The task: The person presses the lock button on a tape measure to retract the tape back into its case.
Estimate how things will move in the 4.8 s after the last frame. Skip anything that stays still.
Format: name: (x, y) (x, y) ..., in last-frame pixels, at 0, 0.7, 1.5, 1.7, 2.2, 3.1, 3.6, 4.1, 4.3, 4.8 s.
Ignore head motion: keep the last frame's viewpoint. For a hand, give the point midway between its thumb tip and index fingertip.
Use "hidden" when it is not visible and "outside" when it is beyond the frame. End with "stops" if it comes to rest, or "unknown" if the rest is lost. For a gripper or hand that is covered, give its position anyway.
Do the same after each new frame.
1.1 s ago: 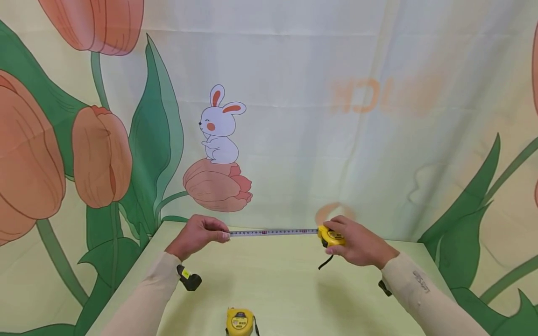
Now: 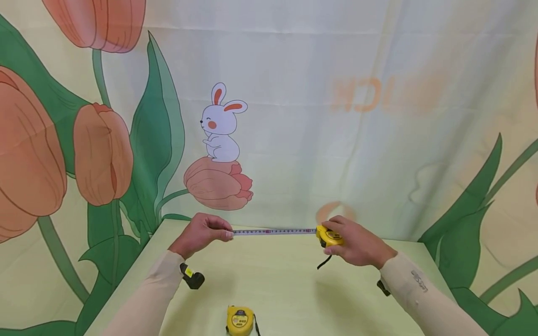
yellow tape measure: (330, 237) (328, 237) (327, 238) (326, 237) (324, 237) (322, 237) stops
left hand: (232, 226) (233, 227) (236, 228) (235, 228) (237, 228) (239, 229) (242, 229) stops

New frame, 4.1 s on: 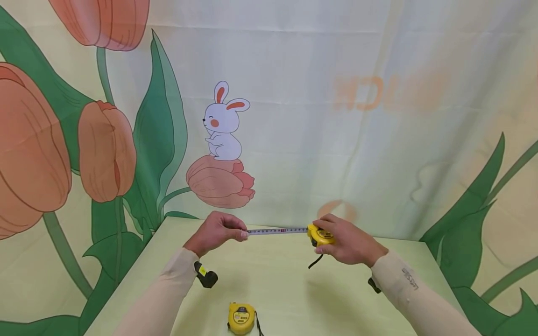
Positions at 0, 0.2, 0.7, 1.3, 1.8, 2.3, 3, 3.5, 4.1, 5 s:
left hand: (245, 226) (246, 226) (247, 226) (249, 227) (250, 227) (252, 228) (256, 229) (259, 230) (261, 230) (264, 231)

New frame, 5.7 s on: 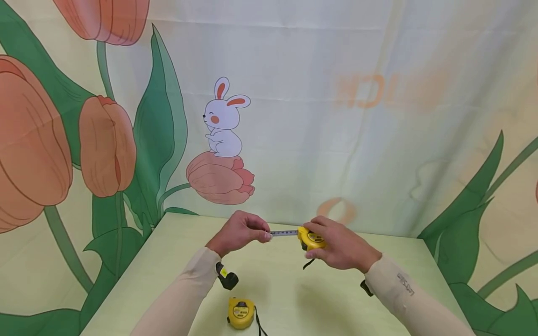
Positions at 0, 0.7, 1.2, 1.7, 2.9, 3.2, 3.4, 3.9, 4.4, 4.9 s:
yellow tape measure: (312, 239) (309, 240) (308, 241) (308, 243) (307, 246) (306, 247) (307, 248) (306, 258) (306, 266) (305, 278)
left hand: (266, 227) (269, 228) (271, 230) (273, 231) (278, 232) (281, 232) (281, 233) (286, 240) (293, 252) (290, 262)
right hand: (292, 234) (291, 235) (290, 236) (289, 238) (288, 241) (287, 242) (287, 244) (287, 252) (287, 260) (290, 268)

